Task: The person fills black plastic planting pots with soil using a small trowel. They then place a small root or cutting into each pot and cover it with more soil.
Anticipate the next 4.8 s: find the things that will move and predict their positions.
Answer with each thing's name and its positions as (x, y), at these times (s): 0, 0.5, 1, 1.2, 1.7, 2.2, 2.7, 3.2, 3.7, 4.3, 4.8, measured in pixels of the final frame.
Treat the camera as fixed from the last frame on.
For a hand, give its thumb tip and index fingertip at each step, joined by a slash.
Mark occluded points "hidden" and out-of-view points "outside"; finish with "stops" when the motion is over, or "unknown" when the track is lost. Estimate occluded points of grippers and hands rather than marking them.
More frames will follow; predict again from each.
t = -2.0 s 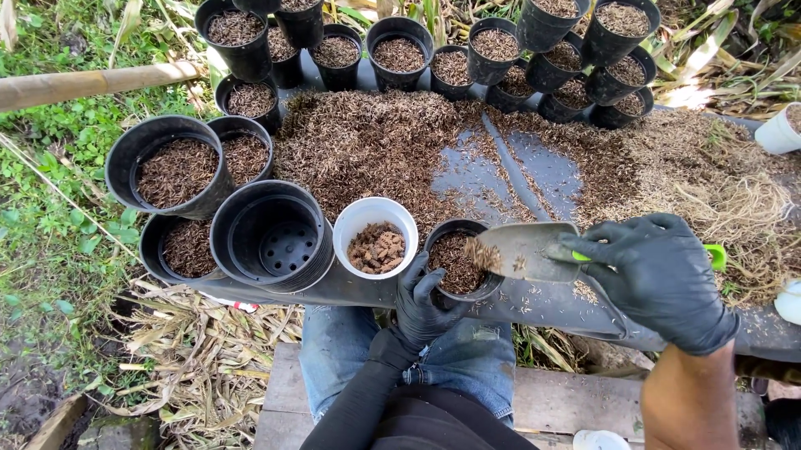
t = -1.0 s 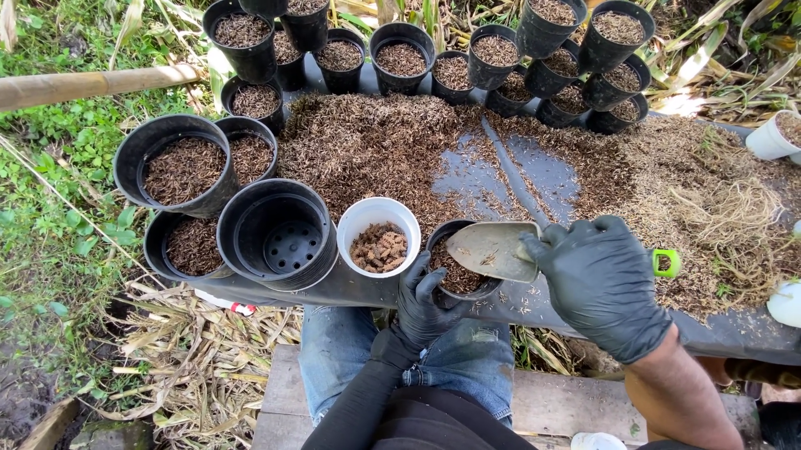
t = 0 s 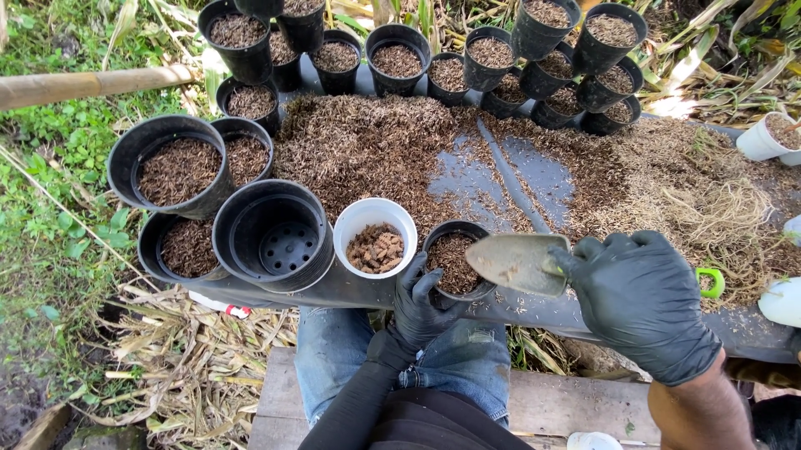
small metal trowel with green and black handle: (571, 267) (520, 193) (482, 200) (503, 200) (579, 252) (558, 247) (547, 249) (543, 232) (539, 255) (563, 243) (547, 183)
right hand: (564, 266)/(583, 262) (517, 196)/(519, 188) (477, 210)/(470, 193) (494, 217)/(489, 196) (562, 259)/(555, 246) (564, 250)/(551, 250) (564, 260)/(538, 256) (539, 231)/(538, 225) (554, 255)/(526, 249) (561, 242)/(563, 245) (534, 196)/(520, 186)

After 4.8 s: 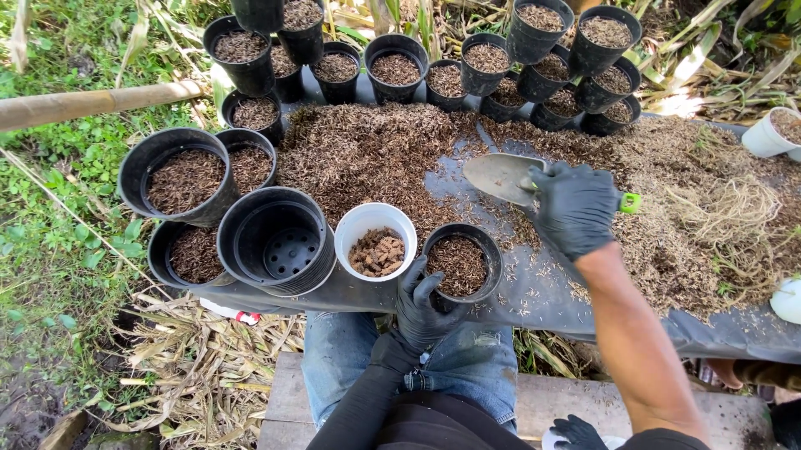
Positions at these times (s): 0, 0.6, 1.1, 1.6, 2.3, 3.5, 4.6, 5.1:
small metal trowel with green and black handle: (546, 185) (496, 194) (581, 222) (566, 239) (560, 240) (566, 248) (561, 245) (522, 233)
right hand: (534, 199)/(520, 189) (491, 208)/(483, 191) (572, 234)/(563, 212) (539, 255)/(548, 245) (548, 248)/(555, 251) (568, 251)/(557, 255) (560, 254)/(551, 236) (520, 245)/(519, 225)

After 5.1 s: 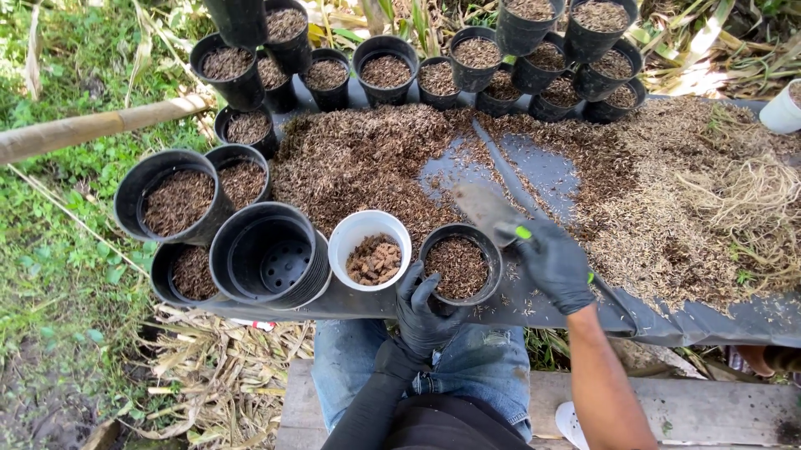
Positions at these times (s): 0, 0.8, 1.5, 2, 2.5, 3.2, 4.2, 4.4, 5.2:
small metal trowel with green and black handle: (519, 231) (517, 237) (536, 222) (521, 241) (521, 241) (502, 192) (566, 263) (547, 269) (524, 265)
right hand: (518, 244)/(516, 224) (540, 277)/(554, 266) (516, 211)/(537, 203) (528, 241)/(513, 242) (541, 258)/(514, 253) (501, 195)/(522, 193) (614, 268)/(611, 261) (583, 278)/(593, 267) (569, 255)/(571, 258)

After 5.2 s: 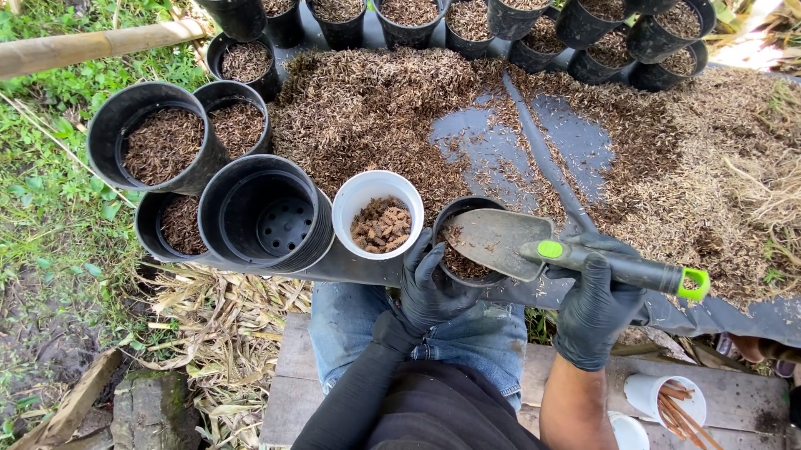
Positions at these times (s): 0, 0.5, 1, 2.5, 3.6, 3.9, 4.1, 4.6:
small metal trowel with green and black handle: (551, 250) (562, 262) (547, 261) (554, 249) (542, 257) (534, 256) (529, 260) (527, 258)
left hand: (485, 286)/(440, 251) (466, 287)/(437, 250) stops
right hand: (604, 244)/(604, 246) (611, 262)/(614, 259) (588, 252)/(594, 240) (591, 272)/(629, 246) (550, 275)/(584, 278) (547, 282)/(577, 277) (545, 287)/(570, 279) (530, 294)/(561, 280)

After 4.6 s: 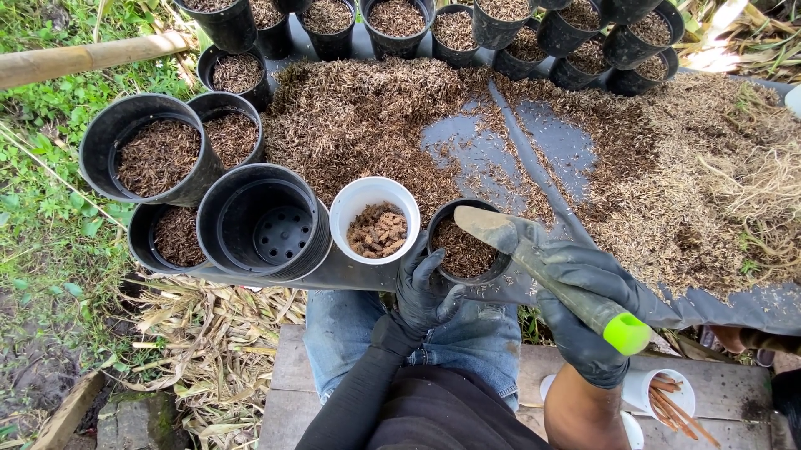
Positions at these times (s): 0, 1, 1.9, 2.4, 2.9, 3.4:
small metal trowel with green and black handle: (524, 254) (536, 266) (540, 270) (547, 274) (536, 258) (546, 268)
right hand: (529, 289)/(557, 274) (539, 288)/(577, 284) (564, 278)/(602, 273) (576, 277)/(598, 273) (575, 265)/(611, 259) (600, 261)/(619, 247)

